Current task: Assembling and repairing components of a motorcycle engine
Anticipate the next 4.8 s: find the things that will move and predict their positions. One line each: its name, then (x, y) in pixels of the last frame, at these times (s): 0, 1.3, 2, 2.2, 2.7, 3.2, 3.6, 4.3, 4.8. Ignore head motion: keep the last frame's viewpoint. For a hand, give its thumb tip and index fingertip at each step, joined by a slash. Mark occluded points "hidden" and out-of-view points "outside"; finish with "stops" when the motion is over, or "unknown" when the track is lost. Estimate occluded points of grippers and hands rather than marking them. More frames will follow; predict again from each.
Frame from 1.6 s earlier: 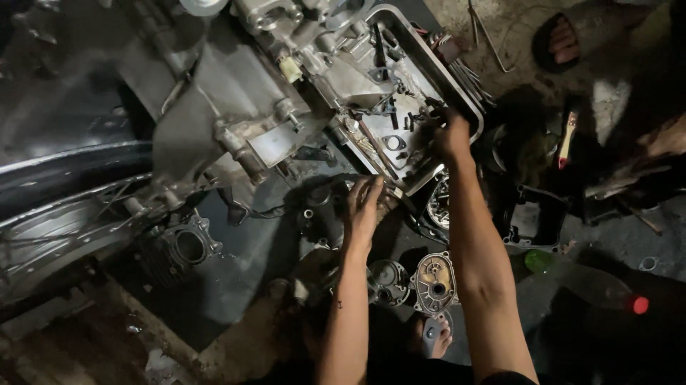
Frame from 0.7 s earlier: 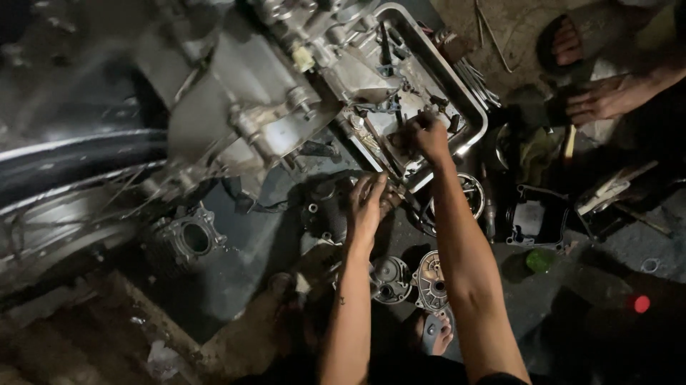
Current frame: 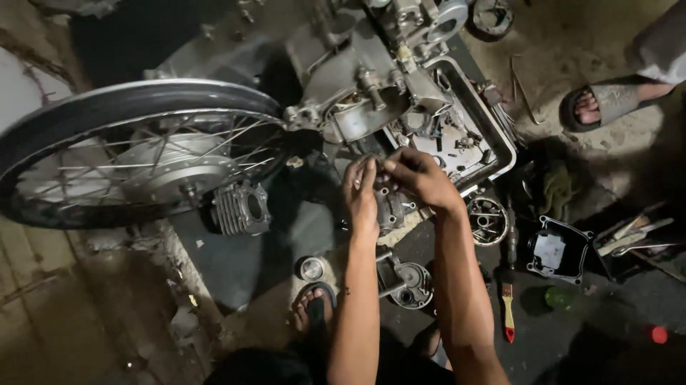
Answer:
small metal bolt: hidden hidden hidden hidden (439, 172) (418, 170) (385, 163) (321, 122) (294, 115)
left hand: (373, 159)/(371, 155) (369, 170)/(371, 176) (373, 173)/(373, 177) (373, 174)/(374, 176) (410, 174)/(409, 173) (415, 176)/(413, 172) (380, 158)/(380, 153) (312, 143)/(323, 125) (282, 139)/(294, 113)
right hand: (386, 165)/(385, 170) (391, 186)/(390, 188) (435, 180)/(441, 176) (438, 183)/(445, 176) (445, 172)/(440, 170) (419, 171)/(418, 165) (393, 168)/(396, 157) (319, 138)/(322, 126) (295, 122)/(298, 112)

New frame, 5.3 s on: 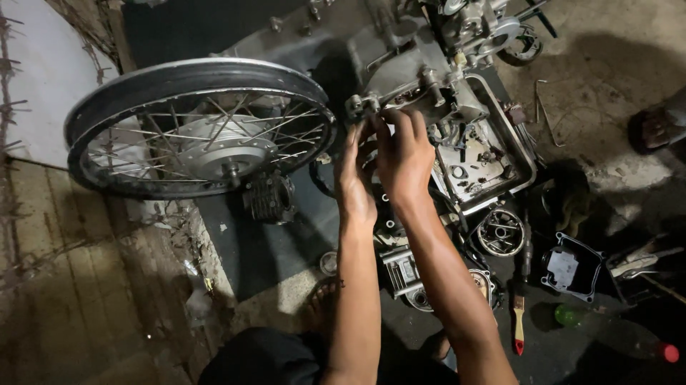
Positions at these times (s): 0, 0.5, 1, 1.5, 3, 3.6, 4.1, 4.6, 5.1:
left hand: (355, 140)/(365, 123) (361, 138)/(366, 125) (361, 134)/(363, 123) (357, 134)/(355, 132) (438, 179)/(432, 185) (440, 182)/(434, 186) (443, 188)/(438, 193) (464, 198)/(458, 201) (464, 204)/(457, 207)
right hand: (374, 122)/(385, 116) (375, 118)/(386, 118) (384, 110)/(378, 128) (373, 134)/(385, 121) (468, 204)/(465, 204) (462, 205)/(458, 200) (501, 207)/(502, 205) (494, 254)/(496, 253) (456, 241)/(462, 237)

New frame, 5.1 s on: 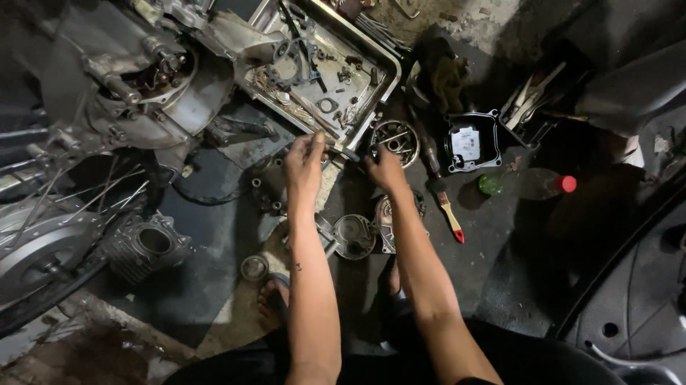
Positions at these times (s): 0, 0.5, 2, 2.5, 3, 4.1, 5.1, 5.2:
left hand: (322, 136)/(323, 140) (323, 139)/(323, 142) (321, 138)/(320, 141) (329, 139)/(329, 142) (329, 141)/(329, 145) (329, 146)/(329, 148) (334, 149)/(335, 152) (334, 148)/(335, 152)
right hand: (369, 159)/(376, 148) (374, 155)/(380, 143) (414, 144)/(418, 133) (384, 147)/(386, 138) (398, 142)/(412, 128) (393, 132)/(398, 121) (380, 142)/(384, 136) (377, 146)/(385, 135)

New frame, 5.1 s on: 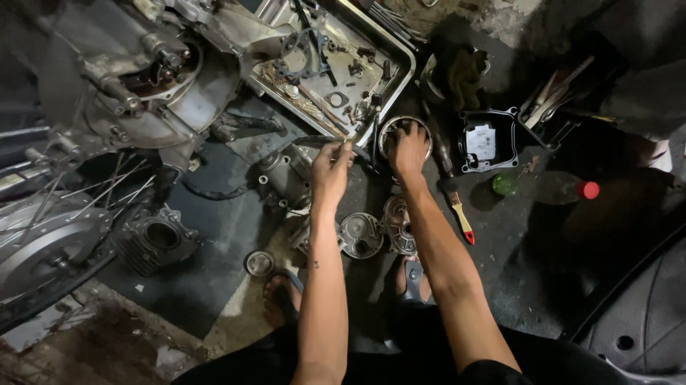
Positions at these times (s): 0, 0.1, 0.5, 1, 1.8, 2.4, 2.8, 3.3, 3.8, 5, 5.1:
left hand: (348, 147)/(349, 151) (348, 147)/(349, 150) (348, 147)/(349, 150) (350, 147)/(351, 152) (350, 150)/(350, 153) (355, 150)/(354, 152) (356, 148)/(355, 151) (358, 150)/(357, 154) (358, 152)/(356, 154) (361, 152)/(360, 155) (363, 153)/(362, 156)
right hand: (395, 140)/(399, 133) (392, 143)/(400, 132) (406, 142)/(408, 135) (405, 127)/(418, 118) (410, 118)/(414, 110) (417, 126)/(415, 114) (423, 123)/(429, 119) (416, 134)/(426, 127) (425, 127)/(425, 122) (398, 137)/(405, 133) (402, 136)/(409, 133)

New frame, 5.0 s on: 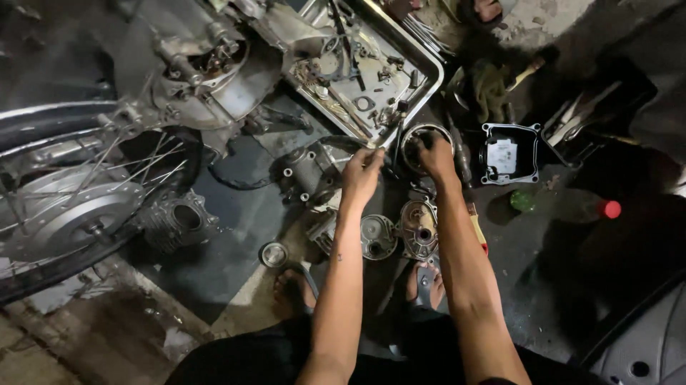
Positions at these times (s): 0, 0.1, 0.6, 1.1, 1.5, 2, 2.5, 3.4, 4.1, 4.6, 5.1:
left hand: (381, 152)/(380, 155) (383, 153)/(381, 156) (424, 170)/(421, 173) (422, 168)/(419, 170) (422, 171)/(419, 173) (382, 155)/(381, 156) (371, 152)/(371, 153) (392, 163)/(391, 165) (406, 180)/(392, 172) (407, 183)/(392, 173) (388, 179)/(375, 171)
right hand: (417, 140)/(424, 136) (422, 139)/(428, 137) (490, 211)/(494, 212) (473, 212)/(479, 213) (481, 195)/(485, 193) (405, 163)/(411, 152) (375, 161)/(377, 152) (459, 192)/(461, 186) (428, 191)/(432, 184) (425, 193)/(428, 186) (416, 164)/(419, 158)

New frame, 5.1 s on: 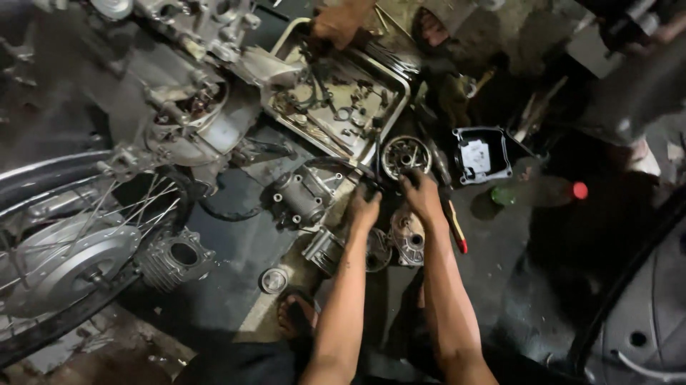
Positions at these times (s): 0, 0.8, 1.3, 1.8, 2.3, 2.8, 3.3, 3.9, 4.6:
black T-handle socket wrench: hidden hidden hidden outside outside outside outside (355, 6) (422, 87)
left hand: (380, 195)/(366, 189) (363, 187)/(343, 173) (349, 173)/(337, 168) (367, 186)/(356, 185) (372, 195)/(359, 197) (368, 181)/(354, 179) (361, 180)/(353, 180) (350, 174)/(350, 176) (385, 107)/(394, 105)
right hand: (403, 177)/(405, 172) (353, 109)/(356, 106) (322, 81)/(323, 75) (303, 34)/(302, 19) (271, 13)/outside (307, 6)/(312, 2) outside (353, 56)/(356, 68) (406, 158)/(414, 148)

